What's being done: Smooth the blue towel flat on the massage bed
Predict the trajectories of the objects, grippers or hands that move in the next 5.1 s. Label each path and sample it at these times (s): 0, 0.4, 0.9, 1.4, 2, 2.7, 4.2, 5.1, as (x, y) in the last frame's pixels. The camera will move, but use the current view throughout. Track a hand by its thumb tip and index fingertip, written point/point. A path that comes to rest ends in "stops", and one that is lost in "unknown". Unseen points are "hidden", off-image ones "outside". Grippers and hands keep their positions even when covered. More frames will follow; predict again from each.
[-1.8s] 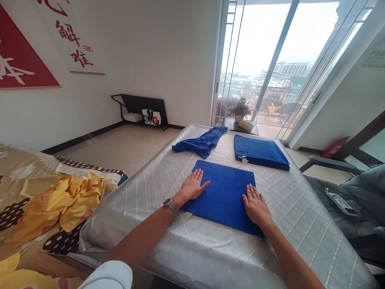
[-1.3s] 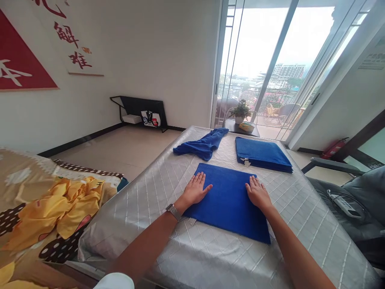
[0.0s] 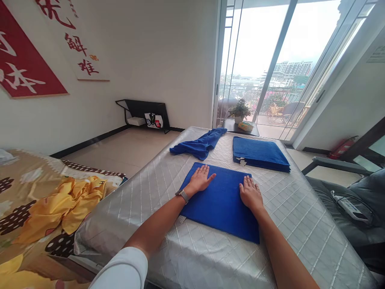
left hand: (215, 175)/(209, 167) (208, 173)/(201, 165) (207, 173)/(200, 165) (250, 186)/(246, 177) (208, 169)/(202, 163) unknown

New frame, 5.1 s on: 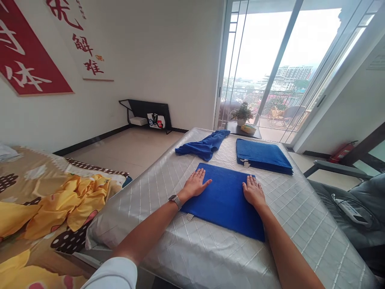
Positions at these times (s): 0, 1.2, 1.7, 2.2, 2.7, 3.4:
left hand: (211, 181)/(206, 171) (248, 208)/(244, 193) (196, 215)/(199, 197) (192, 220)/(196, 210) (194, 221)/(197, 212) (197, 216)/(195, 211)
right hand: (244, 183)/(249, 177) (246, 199)/(250, 189) (248, 199)/(249, 189) (258, 238)/(255, 238) (263, 236)/(255, 236) (267, 237)/(260, 229)

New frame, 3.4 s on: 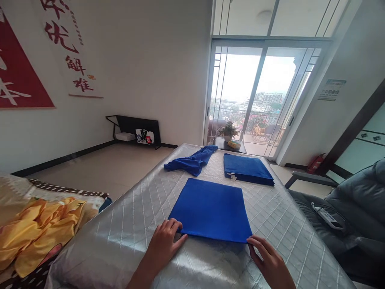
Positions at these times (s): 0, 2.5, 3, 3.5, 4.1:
blue towel: (212, 209) (266, 264) (266, 262) (254, 149) (247, 165)
left hand: (185, 235)/(183, 230) (193, 219)/(201, 219) (189, 215)/(197, 210) (227, 132)/(228, 130) (229, 170)/(231, 170)

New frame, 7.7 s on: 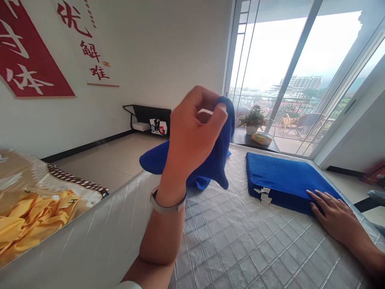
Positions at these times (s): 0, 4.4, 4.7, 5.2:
blue towel: (208, 157) outside outside outside
left hand: (222, 103)/(220, 110) (101, 261)/(118, 249) (136, 229)/(151, 220) (166, 190)/(171, 190)
right hand: (313, 204)/(308, 192) outside outside outside/(375, 280)

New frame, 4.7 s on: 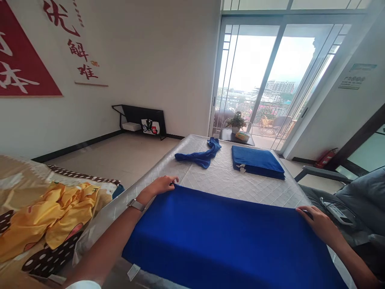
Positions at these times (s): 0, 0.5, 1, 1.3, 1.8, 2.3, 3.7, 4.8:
blue towel: (232, 239) (229, 218) (229, 211) stops
left hand: (172, 186)/(178, 183) (184, 168)/(185, 169) (182, 166)/(183, 167) (182, 166)/(182, 167) (181, 167)/(183, 169) (180, 167)/(183, 169) (194, 175)/(189, 168) (190, 174)/(186, 167)
right hand: (299, 210)/(295, 211) (289, 195)/(287, 199) (285, 191)/(287, 195) (286, 190)/(287, 193) (231, 187)/(233, 180) (262, 195)/(265, 188) (277, 197)/(282, 192) (228, 187)/(232, 181)

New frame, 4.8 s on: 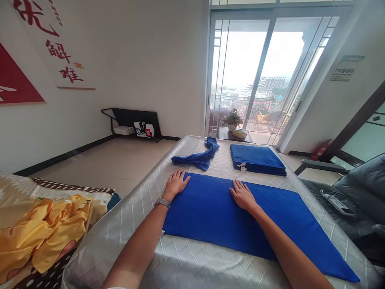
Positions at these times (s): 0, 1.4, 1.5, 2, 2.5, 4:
right hand: (231, 189)/(233, 181) (234, 188)/(236, 181) (238, 189)/(240, 181) (280, 194)/(284, 189) (279, 194)/(284, 189) (252, 192)/(253, 184)

